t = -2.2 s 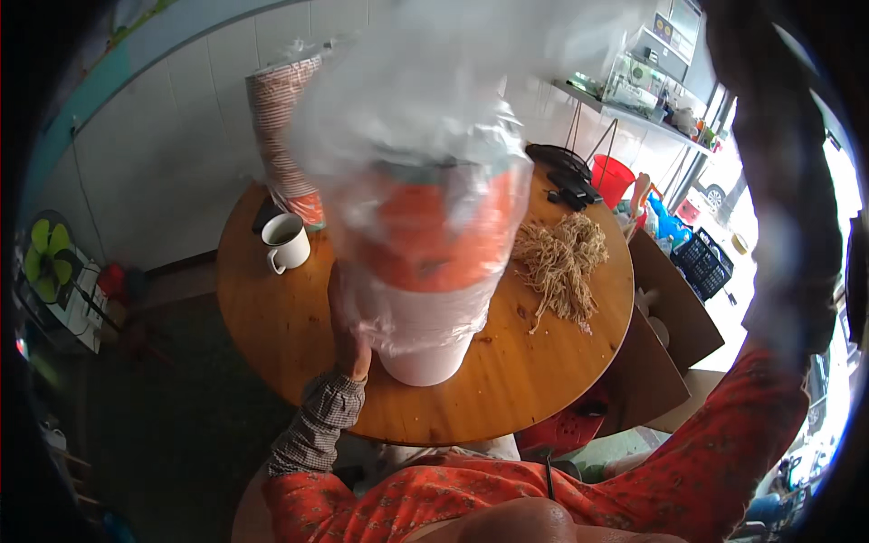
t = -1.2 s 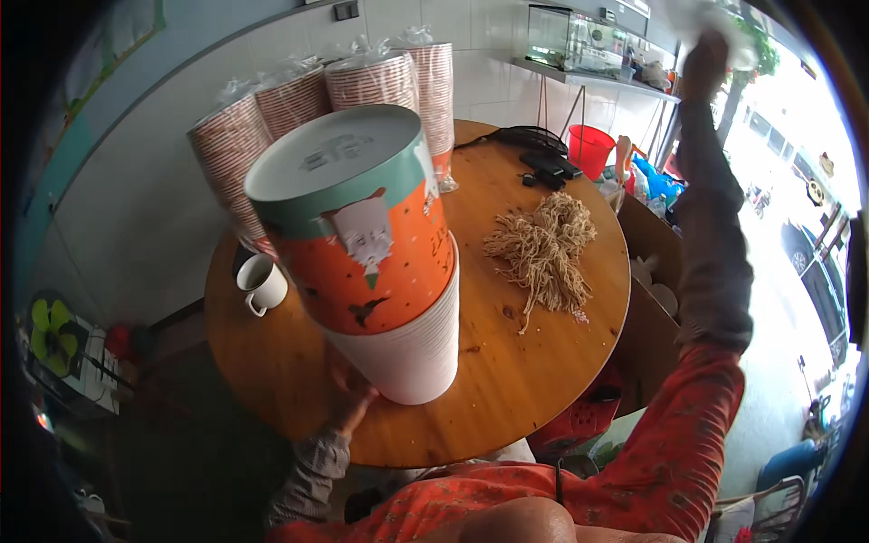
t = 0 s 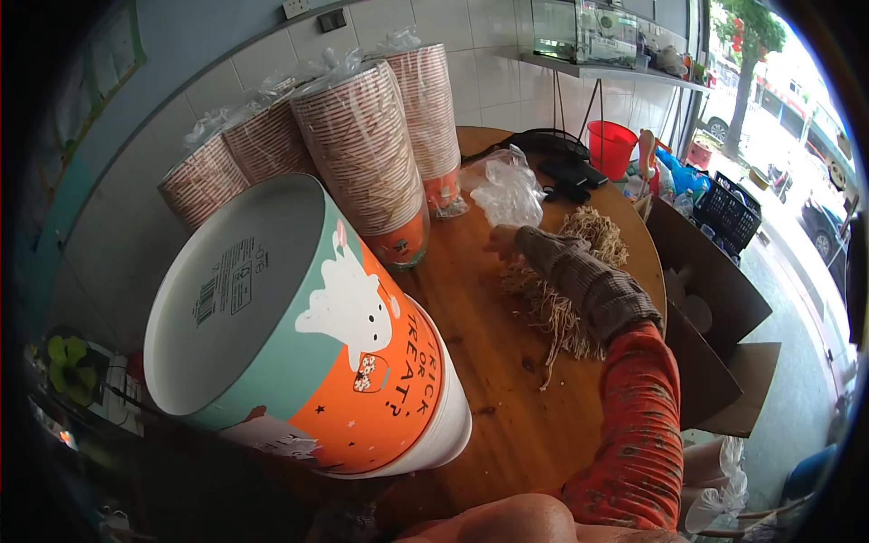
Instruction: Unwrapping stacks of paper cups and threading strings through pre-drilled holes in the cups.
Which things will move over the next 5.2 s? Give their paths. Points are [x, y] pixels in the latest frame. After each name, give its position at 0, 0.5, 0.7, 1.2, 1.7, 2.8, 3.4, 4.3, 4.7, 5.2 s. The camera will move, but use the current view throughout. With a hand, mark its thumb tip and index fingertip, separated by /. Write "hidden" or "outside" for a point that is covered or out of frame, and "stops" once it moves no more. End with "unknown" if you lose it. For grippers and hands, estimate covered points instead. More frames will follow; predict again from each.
stack of orange paper cups: hidden hidden [404, 307] [478, 260] [489, 270] [505, 245] [504, 244] [507, 232] stops
orange Halloween paper cup: hidden hidden hidden hidden hidden [497, 301] [497, 298] [399, 329] [439, 328] [423, 346]
right hand: [483, 258]/[495, 257] [496, 251]/[485, 246] [508, 411]/[492, 325] [518, 311]/[505, 295] [558, 293]/[541, 287] [533, 299]/[556, 303] [542, 304]/[552, 301] [567, 315]/[567, 310] [543, 309]/[545, 307] [443, 403]/[440, 396]

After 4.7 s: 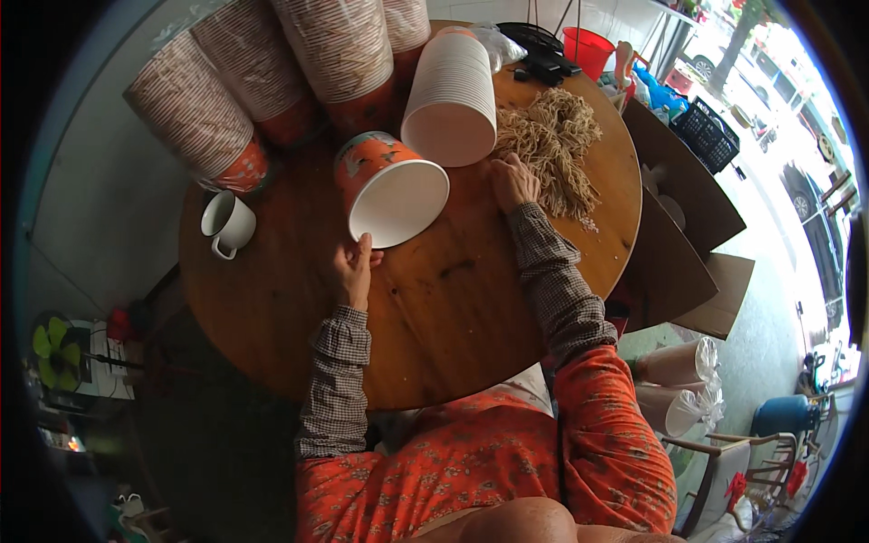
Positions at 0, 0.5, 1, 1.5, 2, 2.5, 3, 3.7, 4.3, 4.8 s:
orange Halloween paper cup: [390, 187] [377, 189] [377, 189] [377, 189] [326, 214] [379, 227] [391, 237] [392, 247] stops
tan twine string: hidden [466, 205] [458, 216] [458, 213] [478, 211] [492, 205] [493, 212] [473, 241] stops
left hand: [364, 233]/[363, 243] [383, 249]/[397, 272] [390, 258]/[393, 264] [395, 259]/[392, 255] [390, 215]/[358, 209] [400, 286]/[402, 273] [423, 291]/[407, 273] [416, 315]/[407, 289] [422, 320]/[409, 289] [411, 302]/[414, 291]
right hand: [493, 171]/[495, 170] [403, 259]/[399, 251] [409, 263]/[407, 248] [412, 257]/[413, 249] [428, 216]/[426, 218] [457, 223]/[453, 221] [467, 242]/[464, 239] [427, 307]/[433, 299] [430, 307]/[437, 299] [428, 305]/[430, 293]

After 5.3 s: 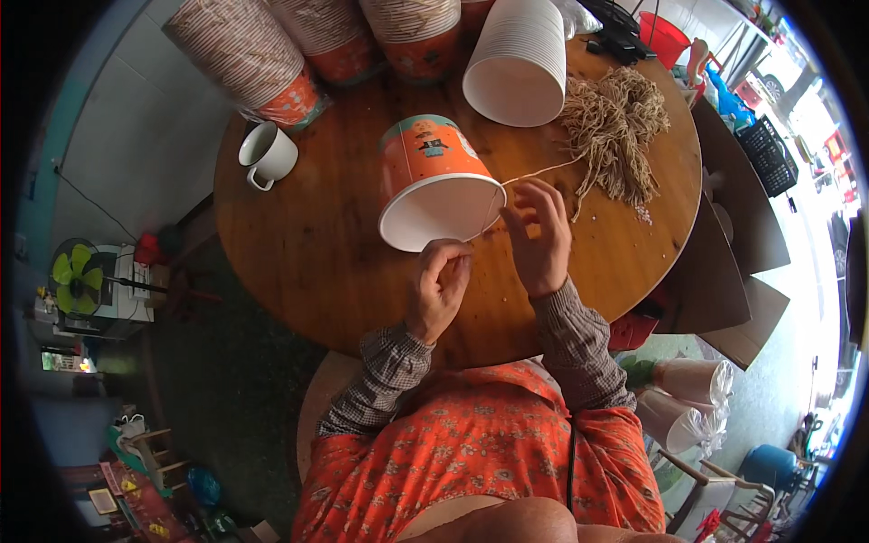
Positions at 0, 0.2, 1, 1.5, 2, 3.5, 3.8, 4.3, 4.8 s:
tan twine string: [520, 178] [526, 177] [581, 242] [580, 244] [598, 222] [533, 201] [549, 199] [550, 213] [555, 199]
left hand: [466, 260]/[468, 253] [472, 271]/[473, 263] [543, 232]/[546, 226] [553, 235]/[559, 227] [567, 252]/[570, 244] [517, 213]/[514, 200] [524, 211]/[517, 204] [531, 216]/[528, 219] [525, 220]/[531, 219]
right hand: [504, 213]/[511, 193] [514, 244]/[506, 230] [562, 260]/[565, 257] [584, 250]/[586, 246] [585, 242]/[586, 236] [543, 195]/[550, 182] [567, 200]/[575, 189] [556, 230]/[560, 225] [538, 218]/[536, 212]

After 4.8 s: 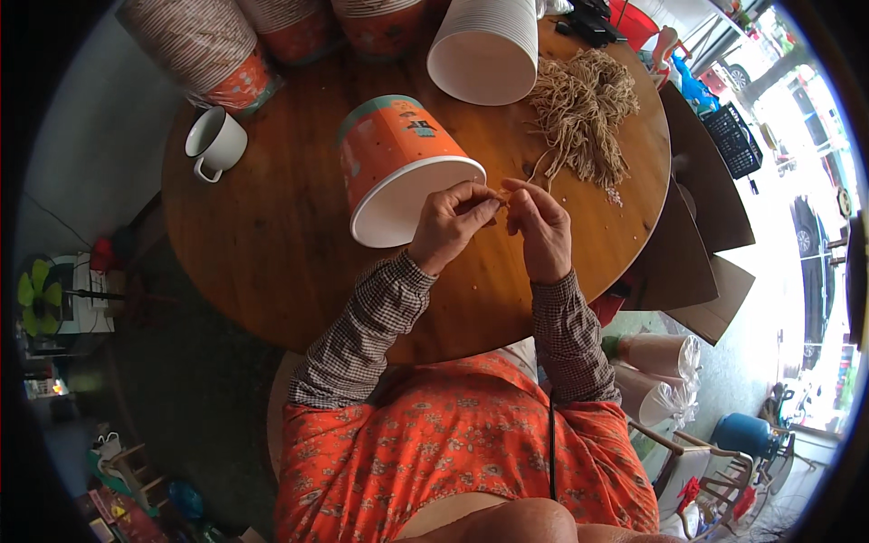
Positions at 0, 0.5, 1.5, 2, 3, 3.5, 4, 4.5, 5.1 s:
orange Halloween paper cup: [405, 168] [405, 168] [405, 168] [405, 168] [405, 168] [405, 168] [447, 183] [487, 273] [511, 200]
tan twine string: [525, 181] [522, 187] [522, 188] [519, 193] [525, 192] [510, 211] [541, 239] [518, 244] [607, 195]
left hand: [494, 203]/[499, 202] [489, 197]/[487, 198] [487, 200]/[492, 206] [491, 203]/[494, 202] [497, 218]/[501, 200] [494, 219]/[494, 210] [502, 228]/[499, 226] [424, 270]/[428, 265] [468, 302]/[474, 270]
right hand: [507, 200]/[504, 194] [504, 212]/[509, 209] [495, 215]/[501, 207] [512, 207]/[518, 202] [519, 209]/[519, 209] [508, 217]/[516, 202] [569, 234]/[575, 218] [644, 193]/[645, 170] [678, 211]/[675, 190]

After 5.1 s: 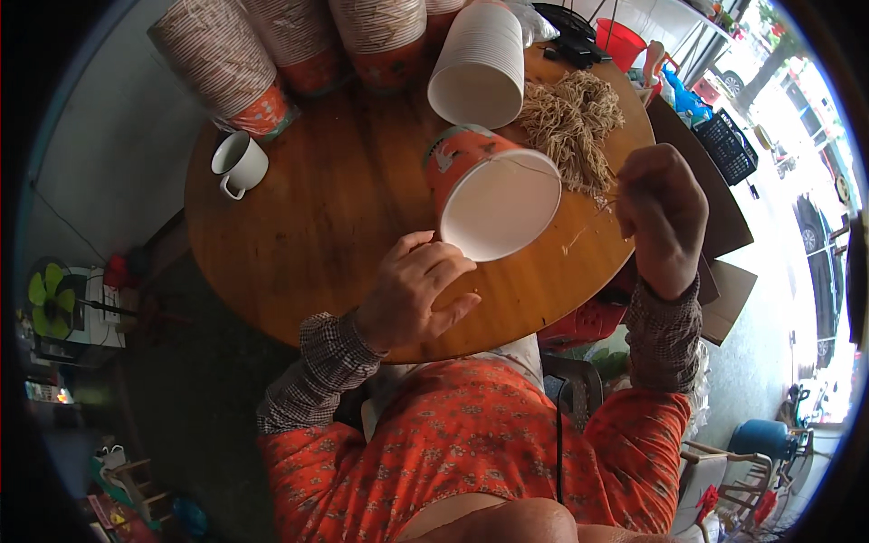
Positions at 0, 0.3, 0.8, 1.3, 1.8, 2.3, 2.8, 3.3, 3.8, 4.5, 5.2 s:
orange Halloween paper cup: [492, 191] [521, 213] [523, 224] [465, 215] [451, 206] [451, 206] [451, 206] [451, 206] [448, 215] stops
tan twine string: [570, 182] [582, 176] [527, 163] [504, 160] [498, 149] [511, 181] [522, 186] [521, 189] [492, 167] [504, 169] [500, 173]
left hand: [468, 293]/[471, 263] [513, 273]/[522, 236] [508, 223]/[511, 208] [434, 156]/[428, 152] [514, 248]/[517, 228] [496, 278]/[488, 274] [503, 274]/[477, 274] [486, 299]/[483, 295] [443, 252]/[447, 234] [451, 246]/[456, 224] [466, 250]/[472, 224]
right hand: [633, 187]/[625, 169] [598, 148]/[584, 121] [547, 81]/[530, 65] [535, 159]/[534, 164] [550, 147]/[530, 149] [523, 274]/[506, 248] [503, 283]/[501, 278] [495, 303]/[497, 291] [480, 308]/[483, 301] [454, 302]/[463, 296] [468, 311]/[465, 296]

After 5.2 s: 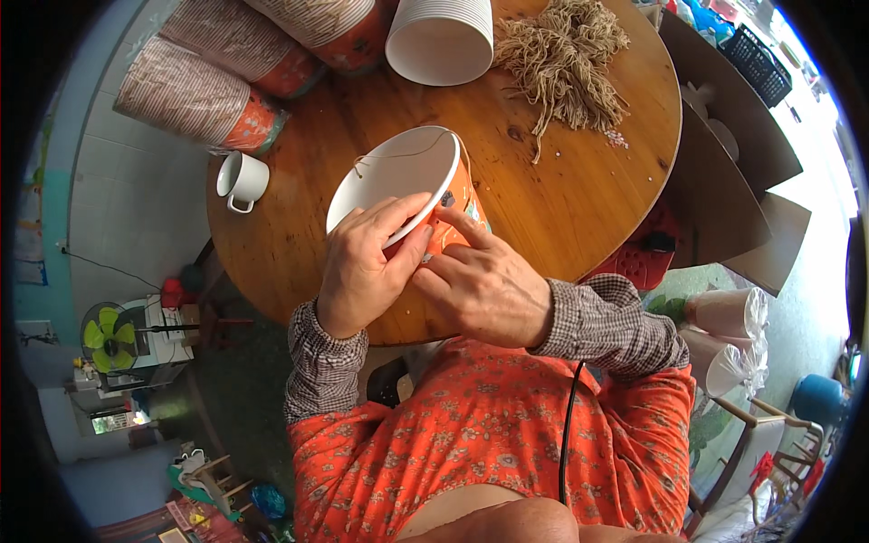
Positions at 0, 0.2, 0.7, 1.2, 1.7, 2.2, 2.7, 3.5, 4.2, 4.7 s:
orange Halloween paper cup: [410, 190] [408, 198] [403, 206] [407, 207] [407, 197] [407, 189] [407, 189] [409, 187] [406, 215] [396, 214]
tan twine string: [449, 133] [416, 181] [431, 184] [435, 187] [439, 189] [444, 174] [449, 175] [445, 189] stops
left hand: [425, 228]/[425, 198] [420, 234]/[414, 223] [421, 230]/[414, 224] [421, 239]/[410, 239] [451, 245]/[437, 244] [437, 288]/[425, 298] [462, 273]/[447, 283] [449, 233]/[436, 196] [433, 240]/[438, 198] [434, 229]/[437, 216]
right hand: [442, 292]/[433, 277] [450, 298]/[447, 290] [453, 235]/[461, 226] [454, 237]/[462, 229] [467, 241]/[475, 232] [470, 233]/[472, 229] [473, 283]/[475, 272] [467, 226]/[472, 217] [453, 230]/[459, 224] [455, 229]/[460, 220]

